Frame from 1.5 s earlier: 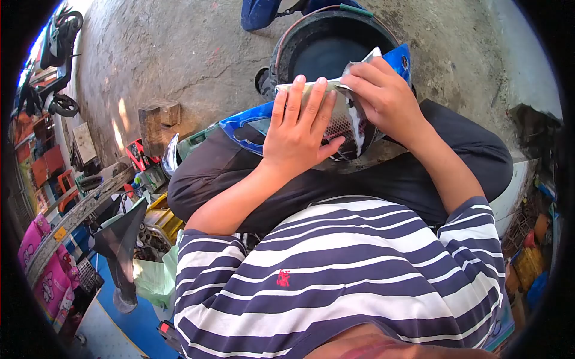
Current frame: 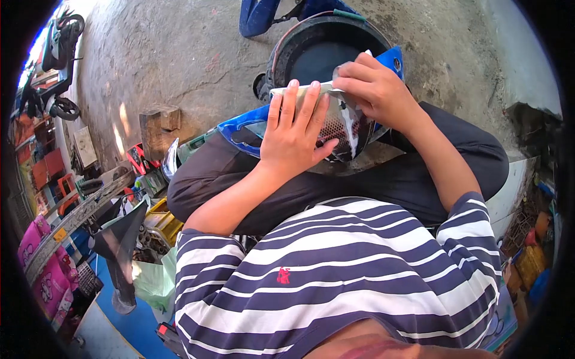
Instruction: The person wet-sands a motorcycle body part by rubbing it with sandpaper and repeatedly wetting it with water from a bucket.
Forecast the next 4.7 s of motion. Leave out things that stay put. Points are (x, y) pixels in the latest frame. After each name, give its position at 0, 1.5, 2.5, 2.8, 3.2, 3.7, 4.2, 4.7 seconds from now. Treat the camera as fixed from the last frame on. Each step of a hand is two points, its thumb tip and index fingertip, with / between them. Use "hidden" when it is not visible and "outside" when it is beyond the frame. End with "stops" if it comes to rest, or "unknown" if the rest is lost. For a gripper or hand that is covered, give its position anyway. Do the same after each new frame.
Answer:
reddish-brown piece of sandpaper: (342, 79) (343, 76) (347, 94) (345, 93) (345, 91) (345, 93) (341, 78) (344, 93)

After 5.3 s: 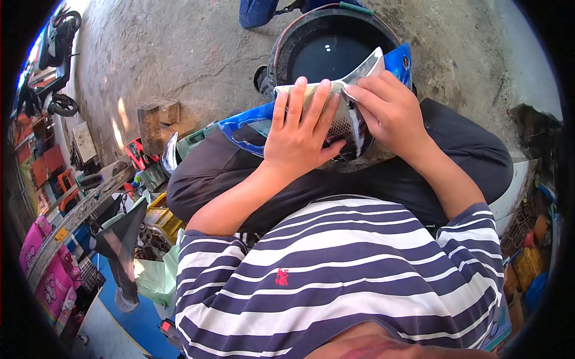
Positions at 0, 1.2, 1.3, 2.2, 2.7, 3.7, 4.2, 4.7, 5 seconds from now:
reddish-brown piece of sandpaper: (351, 95) (369, 80) (369, 81) (366, 93) (363, 103) (360, 90) (359, 86) (359, 89) (356, 85)
right hand: (360, 99)/(350, 87) (362, 78)/(362, 70) (362, 81)/(364, 71) (355, 81)/(354, 80) (350, 78)/(351, 78) (348, 77)/(351, 73) (350, 82)/(349, 75) (351, 84)/(347, 76) (348, 81)/(345, 73)

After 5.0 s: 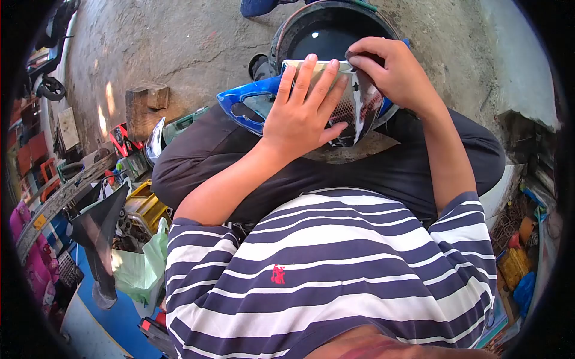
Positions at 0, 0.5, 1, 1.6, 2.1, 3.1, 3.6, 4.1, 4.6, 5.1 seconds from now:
reddish-brown piece of sandpaper: (364, 66) (362, 63) (367, 67) (366, 67) (365, 68) (366, 69) (363, 63) (389, 68) (386, 71) (384, 71)
right hand: (357, 61)/(353, 55) (355, 58)/(351, 53) (358, 62)/(354, 56) (355, 62)/(351, 56) (356, 60)/(352, 54) (356, 61)/(353, 54) (355, 58)/(352, 51) (392, 47)/(384, 42) (400, 51)/(393, 43) (394, 49)/(387, 40)

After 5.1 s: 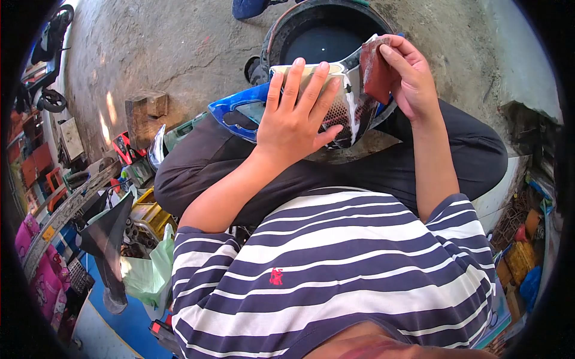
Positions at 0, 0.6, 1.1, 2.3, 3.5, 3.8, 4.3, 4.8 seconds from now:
reddish-brown piece of sandpaper: (376, 71) (375, 64) (381, 53) (369, 45) (368, 53) (368, 50) (351, 70) (360, 53)
right hand: (386, 47)/(378, 39) (369, 68)/(363, 57) (379, 69)/(371, 55) (377, 59)/(371, 45) (379, 60)/(373, 49) (375, 65)/(369, 50) (368, 78)/(359, 62) (371, 65)/(367, 53)

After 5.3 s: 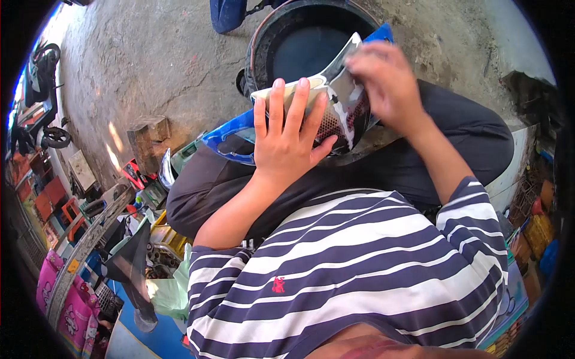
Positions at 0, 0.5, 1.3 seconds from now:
reddish-brown piece of sandpaper: (352, 65) (362, 50) (360, 45)
right hand: (367, 66)/(357, 60) (361, 58)/(362, 46) (362, 53)/(356, 42)

